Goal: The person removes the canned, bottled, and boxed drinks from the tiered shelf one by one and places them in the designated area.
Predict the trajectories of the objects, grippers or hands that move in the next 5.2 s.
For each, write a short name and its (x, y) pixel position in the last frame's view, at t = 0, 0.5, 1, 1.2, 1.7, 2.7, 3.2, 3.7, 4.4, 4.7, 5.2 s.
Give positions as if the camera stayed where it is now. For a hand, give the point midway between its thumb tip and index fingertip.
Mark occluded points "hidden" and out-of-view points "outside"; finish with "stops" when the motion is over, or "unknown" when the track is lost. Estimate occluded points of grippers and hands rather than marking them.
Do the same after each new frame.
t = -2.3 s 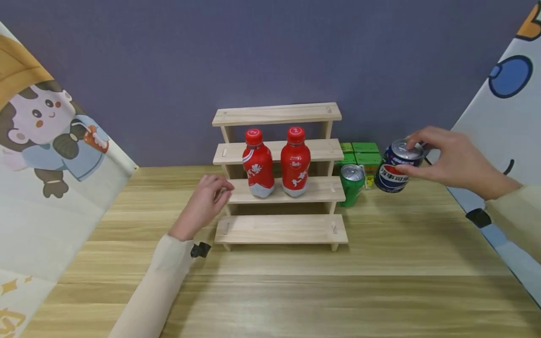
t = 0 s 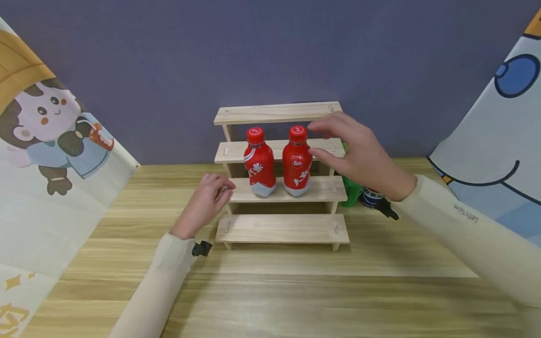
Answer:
red drink bottle: (297, 162) (299, 163) (348, 166) (370, 180) (368, 204) (358, 203) stops
red bottle with white stripes: (260, 163) (260, 163) (260, 163) (260, 163) (260, 163) (260, 163) (260, 163) (260, 164) (286, 144) (351, 128) (429, 158)
right hand: (314, 144) (301, 143) (358, 140) (382, 159) (380, 196) (352, 176) (269, 147) (256, 143) (293, 121) (373, 93) (460, 128)

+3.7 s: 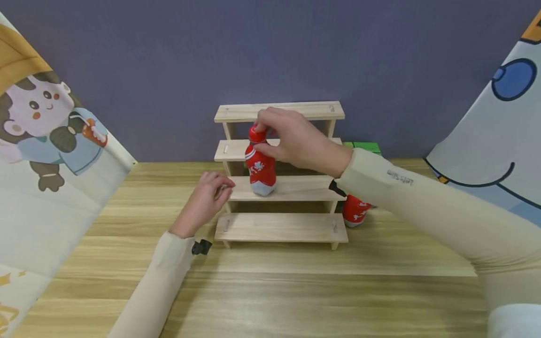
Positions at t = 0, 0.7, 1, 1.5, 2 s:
red bottle with white stripes: (260, 162) (288, 143) (352, 128) (428, 159) (397, 201)
right hand: (258, 142) (297, 120) (377, 93) (460, 130) (416, 192)

